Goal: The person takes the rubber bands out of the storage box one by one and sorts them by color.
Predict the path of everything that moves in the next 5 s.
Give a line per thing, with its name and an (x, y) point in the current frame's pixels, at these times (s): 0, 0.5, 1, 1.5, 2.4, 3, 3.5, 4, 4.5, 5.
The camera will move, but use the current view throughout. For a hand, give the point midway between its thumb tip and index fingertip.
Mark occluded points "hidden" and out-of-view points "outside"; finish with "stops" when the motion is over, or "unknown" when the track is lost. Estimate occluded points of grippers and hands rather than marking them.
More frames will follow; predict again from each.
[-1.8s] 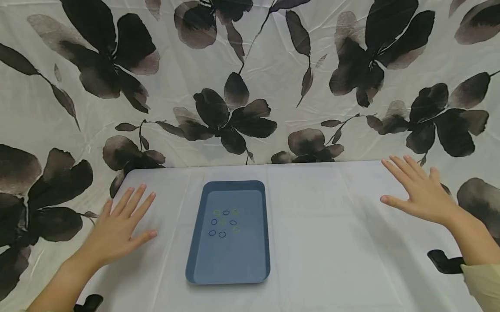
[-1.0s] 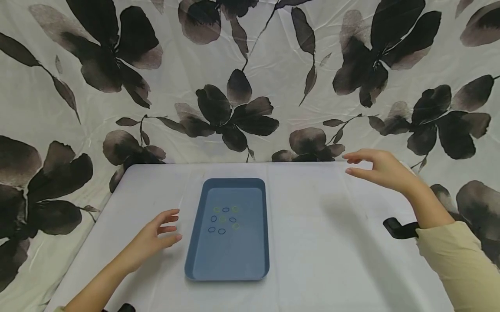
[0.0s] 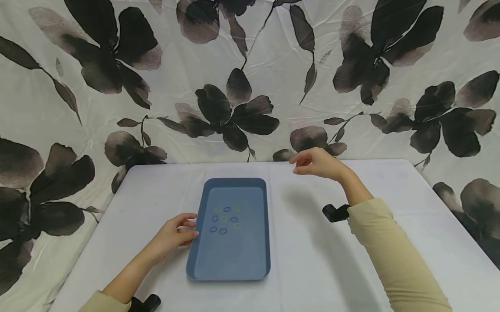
yellow rubber band: (237, 209) (237, 209) (237, 209) (237, 209) (237, 209) (236, 210) (235, 209) (236, 205) (238, 199) (245, 194)
right hand: (285, 169) (261, 182) (243, 192) (234, 203) (230, 211) (231, 211) (230, 209) (231, 205) (232, 198) (239, 192)

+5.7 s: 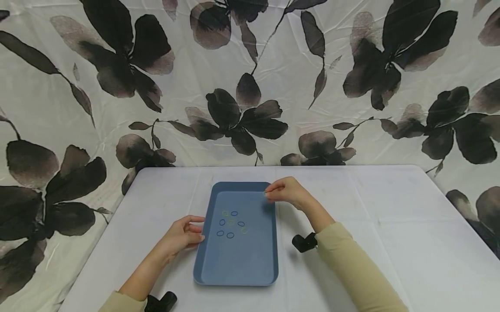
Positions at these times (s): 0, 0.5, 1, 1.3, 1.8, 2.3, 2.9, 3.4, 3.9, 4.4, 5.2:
yellow rubber band: (264, 194) (275, 194) (282, 197) (285, 197) (289, 203) (287, 207) stops
right hand: (258, 193) (268, 193) (276, 194) (279, 195) (282, 200) (280, 204) (279, 205) (285, 203) (276, 193) (257, 190) (237, 196)

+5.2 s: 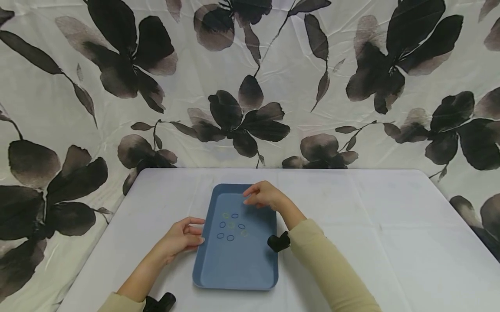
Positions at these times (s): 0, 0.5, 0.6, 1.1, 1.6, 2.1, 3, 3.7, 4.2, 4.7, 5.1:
blue rubber band: (234, 216) (234, 216) (234, 216) (234, 216) (234, 216) (234, 216) (232, 212) (239, 207) (246, 202) (256, 198) (267, 198)
right hand: (238, 198) (231, 208) (230, 210) (229, 213) (228, 215) (230, 217) (227, 213) (233, 207) (240, 201) (251, 196) (261, 196)

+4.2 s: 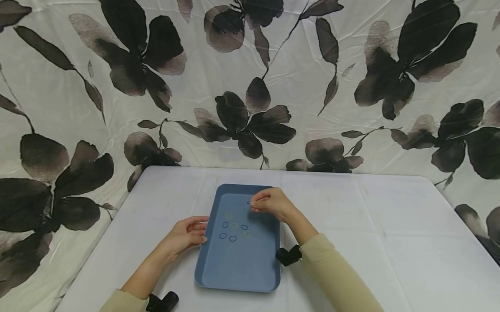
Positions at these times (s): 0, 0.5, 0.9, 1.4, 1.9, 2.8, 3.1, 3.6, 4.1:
blue rubber band: (250, 204) (260, 200) (271, 200) (280, 202) (289, 210) (296, 224) (296, 228) stops
right hand: (244, 202) (255, 198) (265, 198) (275, 201) (283, 210) (289, 224) (289, 226) (288, 228) (291, 223)

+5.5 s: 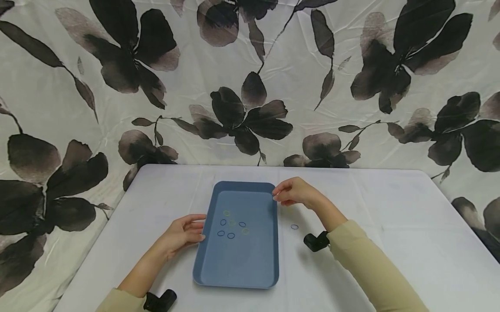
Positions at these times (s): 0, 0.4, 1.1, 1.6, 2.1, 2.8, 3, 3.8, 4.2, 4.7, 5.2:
yellow rubber band: (227, 213) (227, 213) (227, 213) (227, 213) (227, 213) (227, 213) (227, 213) (227, 213) (229, 209) (233, 208) (238, 205)
right hand: (267, 196) (255, 195) (239, 198) (230, 201) (225, 208) (220, 212) (220, 212) (223, 212) (224, 208) (227, 207) (232, 205)

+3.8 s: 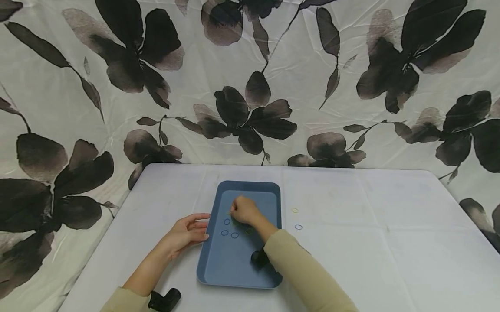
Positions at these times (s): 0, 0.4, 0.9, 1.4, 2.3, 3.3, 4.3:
yellow rubber band: (230, 212) (232, 209) (237, 207) (241, 204) (264, 199) (300, 203) (308, 210)
right hand: (227, 212) (227, 207) (231, 207) (236, 204) (258, 198) (294, 201) (301, 209)

